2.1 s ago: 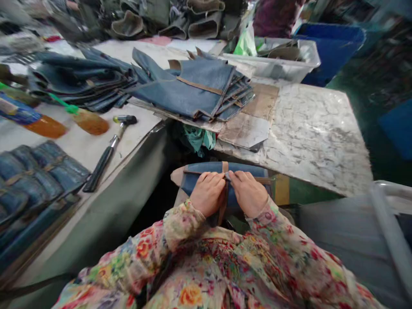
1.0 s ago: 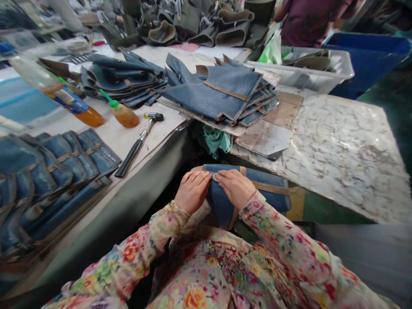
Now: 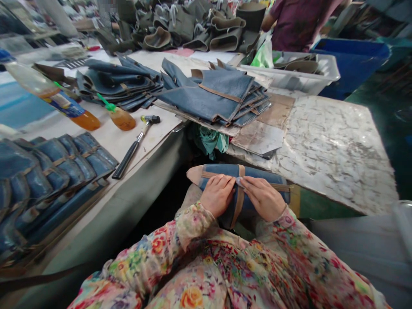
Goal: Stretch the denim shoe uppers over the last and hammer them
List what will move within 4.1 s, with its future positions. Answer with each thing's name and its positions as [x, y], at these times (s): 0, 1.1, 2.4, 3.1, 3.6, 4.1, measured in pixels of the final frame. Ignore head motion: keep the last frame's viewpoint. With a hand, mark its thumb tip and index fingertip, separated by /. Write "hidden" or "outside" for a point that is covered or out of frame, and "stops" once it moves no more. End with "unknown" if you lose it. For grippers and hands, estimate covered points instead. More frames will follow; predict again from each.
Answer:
black-handled hammer: [136, 142] [139, 138] [221, 183] [215, 186] [216, 195] [143, 136]
small white pressing tool: [239, 181] [275, 188] [253, 194] [253, 194] [252, 196] [288, 183]
left hand: [235, 190]/[237, 180] [148, 152]/[144, 146] [204, 202]/[207, 200] [201, 205]/[204, 201] [204, 207]/[205, 206] [146, 148]/[146, 146]
right hand: [248, 190]/[240, 180] [279, 198]/[274, 186] [258, 206]/[251, 193] [258, 206]/[252, 192] [258, 206]/[251, 193] [285, 190]/[283, 189]

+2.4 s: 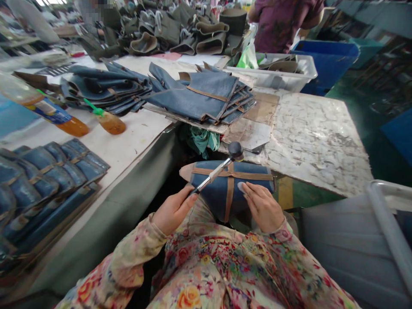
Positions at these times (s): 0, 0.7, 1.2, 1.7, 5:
black-handled hammer: [210, 179] [205, 181] [207, 190] [131, 139] [126, 131]
blue denim shoe upper with tan strips: [200, 94] [200, 94] [200, 94] [200, 94] [209, 83]
small white pressing tool: [241, 186] [241, 187] [241, 189] [273, 175] hidden
left hand: [195, 198]/[199, 196] [193, 201]/[196, 198] [196, 203]/[197, 203] [136, 151]/[136, 150] [208, 77]/[208, 79]
right hand: [247, 197]/[240, 186] [247, 197]/[241, 185] [246, 197]/[240, 186] [271, 181]/[270, 180] unknown

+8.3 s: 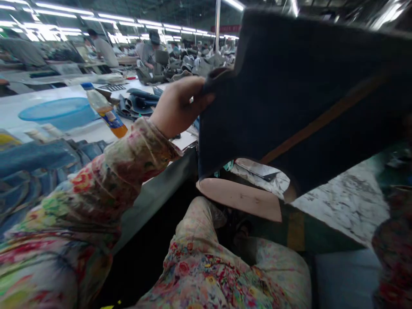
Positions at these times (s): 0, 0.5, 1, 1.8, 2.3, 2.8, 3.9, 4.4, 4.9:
blue denim shoe upper with tan strips: [299, 107] [225, 158] [245, 206] [242, 201] [242, 201] [241, 200] [242, 199] [240, 203] [241, 204]
small white pressing tool: hidden [288, 135] [285, 194] [283, 237] [296, 219] [305, 211] [261, 201] [248, 197] [249, 199]
left hand: [212, 95]/[211, 88] [177, 159]/[175, 158] unknown

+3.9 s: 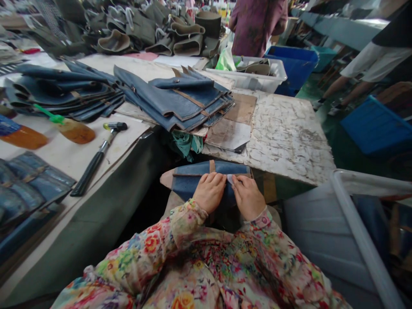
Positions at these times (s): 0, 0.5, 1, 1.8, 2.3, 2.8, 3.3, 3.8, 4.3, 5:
small white pressing tool: [230, 179] [217, 178] [218, 180] [216, 181] [214, 176] [228, 178] [209, 176] [196, 179] [172, 178] [211, 176]
left hand: [224, 186]/[227, 178] [206, 190]/[210, 178] [205, 190]/[207, 178] [208, 189]/[212, 184] [210, 188]/[212, 183] [205, 189]/[209, 180] [199, 189]/[202, 179] [191, 189]/[193, 178] [170, 188]/[171, 179] [163, 181]/[165, 176]
right hand: [233, 187]/[230, 177] [220, 185]/[218, 176] [222, 185]/[218, 177] [219, 184]/[215, 179] [218, 180]/[214, 174] [232, 185]/[229, 176] [216, 184]/[209, 178] [200, 184]/[194, 181] [176, 182]/[172, 181] [215, 182]/[208, 178]

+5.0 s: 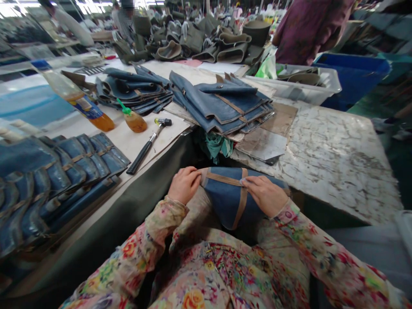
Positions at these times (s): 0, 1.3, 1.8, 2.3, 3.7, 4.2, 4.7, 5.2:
black-handled hammer: [149, 142] [149, 142] [149, 142] [148, 142] [222, 201] [226, 204] [242, 194] [256, 202]
small white pressing tool: [243, 182] [230, 180] [255, 194] [285, 190] [262, 207] [263, 207] [263, 209] [277, 221]
left hand: [197, 176]/[198, 172] [216, 185]/[221, 180] [168, 160]/[167, 153] [158, 149]/[144, 147] [211, 213]/[211, 213] [211, 214]/[212, 212] [229, 210]/[229, 210] [245, 209]/[238, 213]
right hand: [247, 189]/[239, 183] [233, 186]/[228, 185] [258, 203]/[252, 192] [287, 205]/[285, 186] [272, 217]/[263, 200] [271, 217]/[264, 200] [273, 221]/[264, 204] [283, 230]/[276, 213]

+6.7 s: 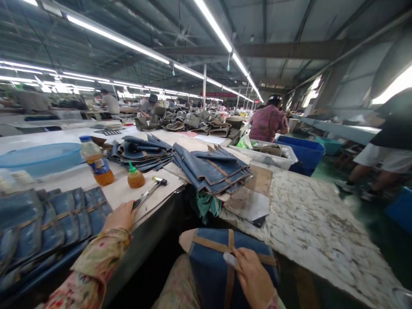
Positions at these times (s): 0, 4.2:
small white pressing tool: [230, 260] [263, 258]
right hand: [243, 267]/[232, 251] [271, 266]/[262, 254]

